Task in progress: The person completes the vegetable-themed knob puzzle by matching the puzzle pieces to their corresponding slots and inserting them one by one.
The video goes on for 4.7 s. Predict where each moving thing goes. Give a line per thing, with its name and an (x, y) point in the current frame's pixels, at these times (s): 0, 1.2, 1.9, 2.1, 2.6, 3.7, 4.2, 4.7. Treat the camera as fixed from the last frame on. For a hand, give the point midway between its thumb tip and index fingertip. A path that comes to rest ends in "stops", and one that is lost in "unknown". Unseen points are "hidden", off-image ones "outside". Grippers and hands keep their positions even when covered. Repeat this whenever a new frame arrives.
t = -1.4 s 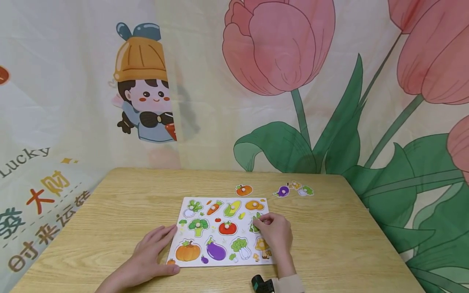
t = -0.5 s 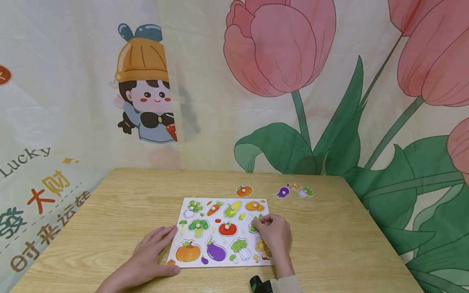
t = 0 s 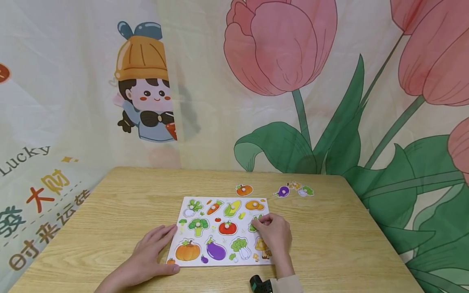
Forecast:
right hand: (244, 220) (244, 220) (245, 221) (245, 221) (245, 220) (237, 192) (237, 187) (230, 188)

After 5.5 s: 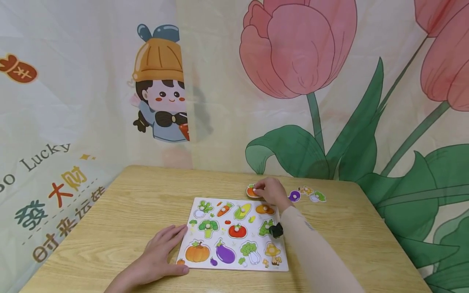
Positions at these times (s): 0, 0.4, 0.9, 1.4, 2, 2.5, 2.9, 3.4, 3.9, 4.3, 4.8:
orange pumpkin puzzle piece: (254, 191) (246, 196) (232, 212) (218, 232) (204, 245) (198, 250) stops
right hand: (242, 189) (234, 194) (222, 210) (208, 229) (194, 242) (188, 245) (186, 247) stops

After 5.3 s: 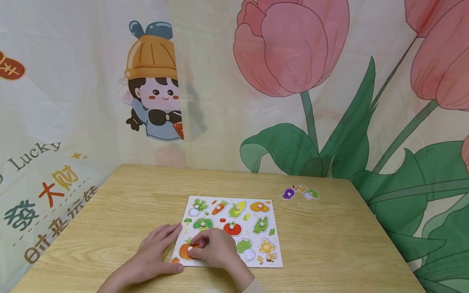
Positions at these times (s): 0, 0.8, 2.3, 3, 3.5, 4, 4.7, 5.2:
purple eggplant puzzle piece: (289, 193) (289, 193) (288, 194) (286, 195) (287, 197) (275, 207) (254, 227) (236, 240)
right hand: (179, 247) (231, 224) (276, 192) (275, 193) (276, 195) (264, 206) (243, 226) (224, 238)

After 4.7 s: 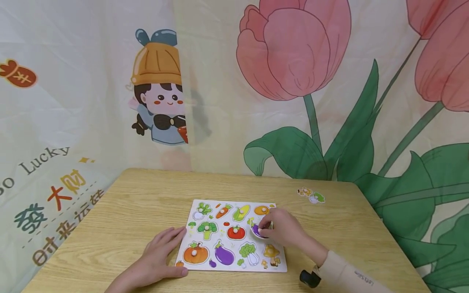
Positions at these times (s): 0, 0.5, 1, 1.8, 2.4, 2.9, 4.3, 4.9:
purple eggplant puzzle piece: (258, 230) (239, 243) (226, 251) (224, 254) stops
right hand: (247, 229) (228, 241) (215, 250) (212, 253) (209, 252) (209, 253) (213, 249) (244, 225)

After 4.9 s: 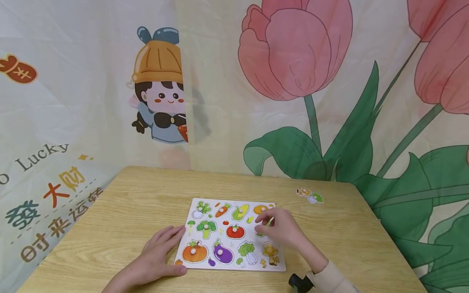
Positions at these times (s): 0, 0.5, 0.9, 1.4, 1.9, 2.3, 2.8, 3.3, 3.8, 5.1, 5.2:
green and white cabbage puzzle piece: (315, 199) (315, 199) (315, 198) (315, 198) (315, 198) (314, 198) (312, 199) (309, 202) (301, 206) (253, 245) (251, 248)
right hand: (244, 225) (275, 206) (292, 197) (300, 196) (301, 197) (301, 197) (300, 198) (298, 199) (287, 203) (241, 243) (240, 245)

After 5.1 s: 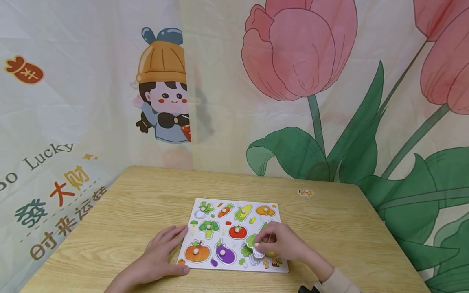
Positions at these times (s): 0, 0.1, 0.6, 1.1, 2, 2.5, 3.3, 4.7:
green and white cabbage puzzle piece: (256, 246) (253, 248) (251, 252) stops
right hand: (244, 244) (242, 245) (240, 250) (239, 250) (238, 251) (238, 251) (238, 251) (269, 208)

